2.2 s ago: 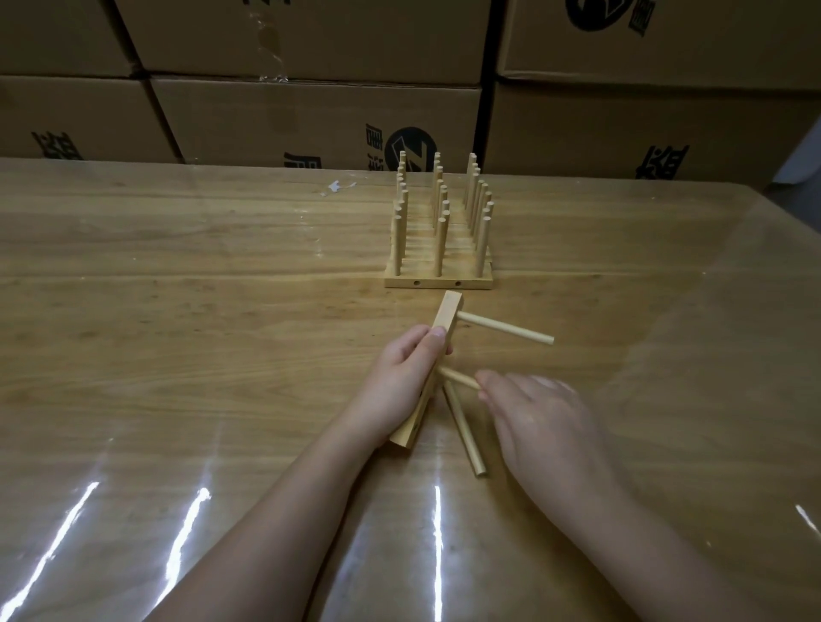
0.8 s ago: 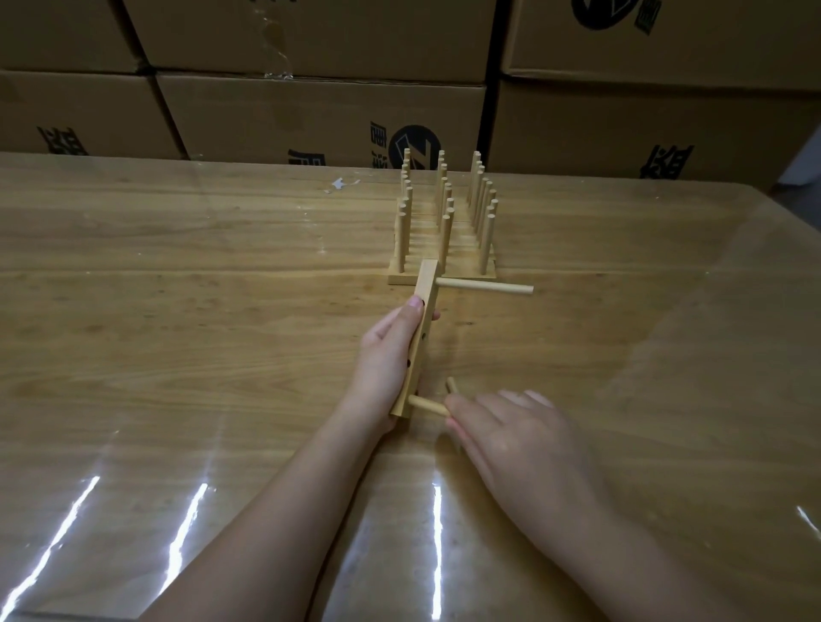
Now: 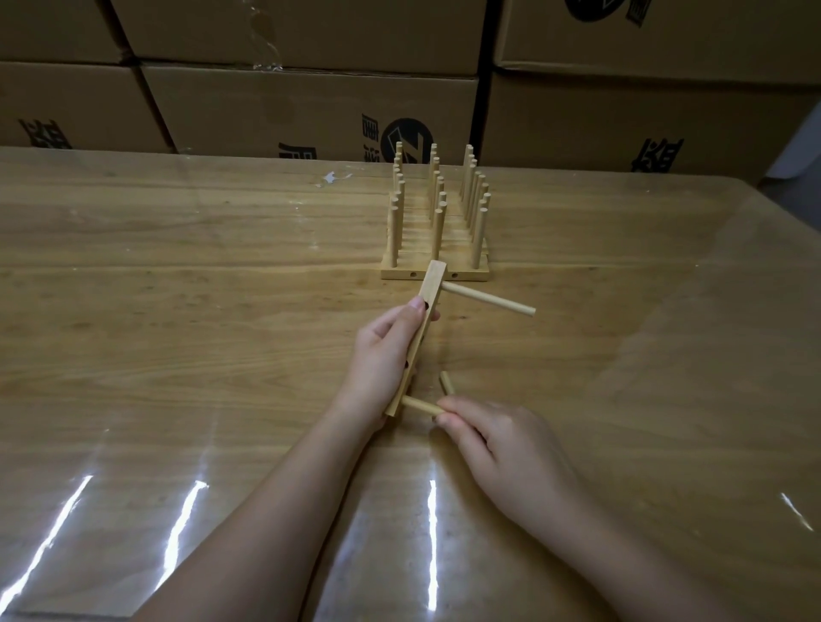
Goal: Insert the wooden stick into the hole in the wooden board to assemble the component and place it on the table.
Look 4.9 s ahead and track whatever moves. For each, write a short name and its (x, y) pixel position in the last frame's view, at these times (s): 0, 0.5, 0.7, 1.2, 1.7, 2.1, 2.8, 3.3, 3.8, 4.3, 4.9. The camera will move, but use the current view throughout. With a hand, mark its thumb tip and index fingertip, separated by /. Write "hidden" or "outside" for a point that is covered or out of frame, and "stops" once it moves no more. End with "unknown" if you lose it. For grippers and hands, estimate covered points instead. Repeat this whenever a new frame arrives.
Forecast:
wooden board with holes: (417, 339) (409, 330) (402, 326) (410, 331) (412, 337) (409, 335) (395, 328) (408, 338) (414, 341) (424, 345) (405, 332)
wooden stick: (446, 413) (459, 398) (461, 383) (458, 399) (459, 403) (457, 400) (466, 394) (448, 412) (451, 416) (457, 420) (467, 389)
left hand: (415, 300)/(441, 313) (404, 294)/(434, 304) (390, 291)/(426, 298) (394, 290)/(433, 311) (397, 294)/(432, 327) (392, 293)/(433, 321) (387, 283)/(417, 323) (410, 291)/(429, 343) (414, 295)/(432, 339) (427, 304)/(437, 339) (397, 290)/(422, 324)
right hand: (438, 414)/(427, 417) (450, 393)/(443, 355) (512, 362)/(488, 331) (469, 390)/(453, 391) (464, 389)/(450, 398) (458, 393)/(450, 394) (456, 399)/(447, 389) (430, 414)/(415, 405) (435, 413)/(438, 427) (432, 415)/(434, 418) (491, 365)/(482, 324)

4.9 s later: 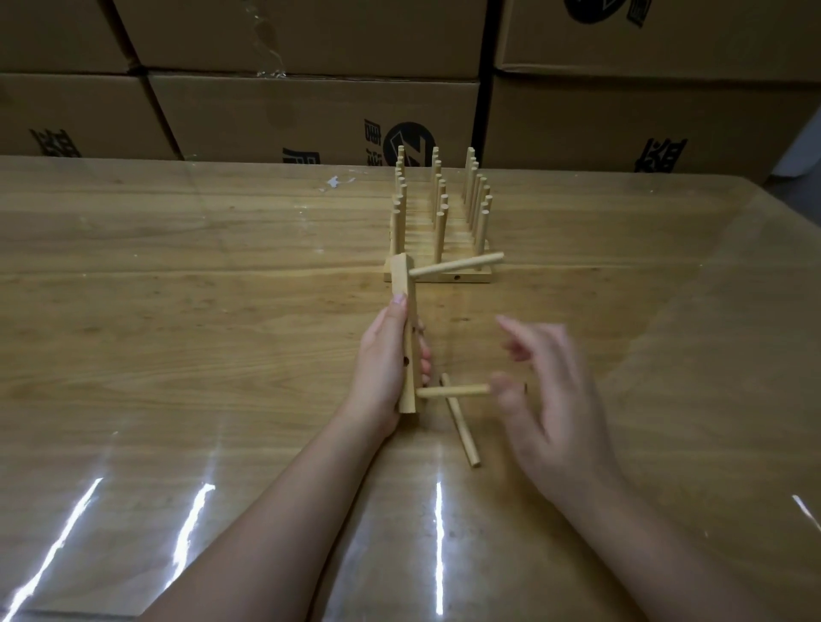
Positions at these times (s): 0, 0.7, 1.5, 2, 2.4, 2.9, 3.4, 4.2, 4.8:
wooden board with holes: (408, 333) (378, 326) (421, 352) (426, 356) (426, 357) (419, 355) (424, 364) (441, 374) (447, 376)
wooden stick: (470, 390) (344, 345) (464, 434) (470, 435) (470, 436) (435, 421) (459, 445) (487, 451) (492, 455)
wooden stick: (459, 421) (474, 378) (478, 367) (483, 372) (480, 376) (507, 363) (490, 376) (494, 379) (498, 387)
left hand: (399, 293)/(425, 326) (376, 288)/(413, 313) (438, 311)/(451, 344) (443, 317)/(445, 350) (445, 315)/(449, 350) (430, 310)/(457, 350) (447, 311)/(457, 352) (454, 316)/(475, 333) (459, 317)/(476, 347)
right hand: (493, 366)/(484, 325) (474, 386)/(466, 378) (479, 373)/(463, 354) (483, 378)/(470, 364) (478, 379)/(458, 374) (488, 373)/(481, 362) (471, 380)/(468, 367) (487, 386)/(479, 378) (483, 383)/(468, 368)

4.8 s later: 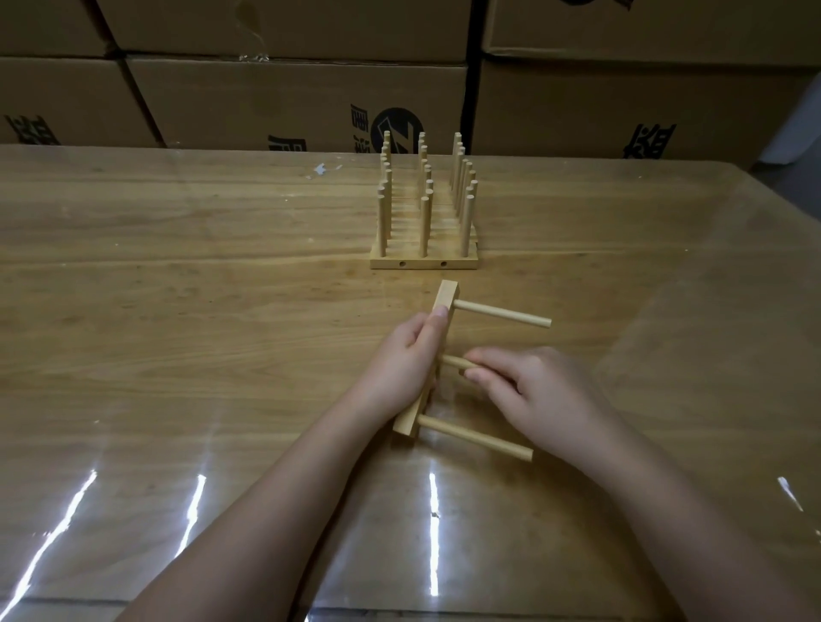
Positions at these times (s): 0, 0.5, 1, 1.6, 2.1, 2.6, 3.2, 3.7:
wooden board with holes: (431, 360) (433, 354) (430, 313) (442, 352) (445, 357) (442, 359) (433, 355) (424, 282)
wooden stick: (476, 437) (488, 423) (515, 297) (503, 298) (507, 318) (505, 318) (499, 318) (476, 246)
wooden stick: (480, 369) (491, 357) (462, 264) (442, 302) (443, 322) (442, 321) (438, 317) (430, 246)
left hand: (443, 301)/(460, 331) (435, 298)/(458, 327) (423, 300)/(427, 301) (378, 272)/(401, 285) (393, 274)/(397, 325) (395, 283)/(389, 318) (379, 363)/(377, 341) (380, 280)/(368, 266)
right hand: (466, 366)/(452, 352) (472, 355)/(459, 335) (492, 311)/(492, 303) (487, 349)/(498, 333) (492, 341)/(477, 330) (491, 339)/(479, 339) (483, 358)/(491, 334) (466, 279)/(474, 267)

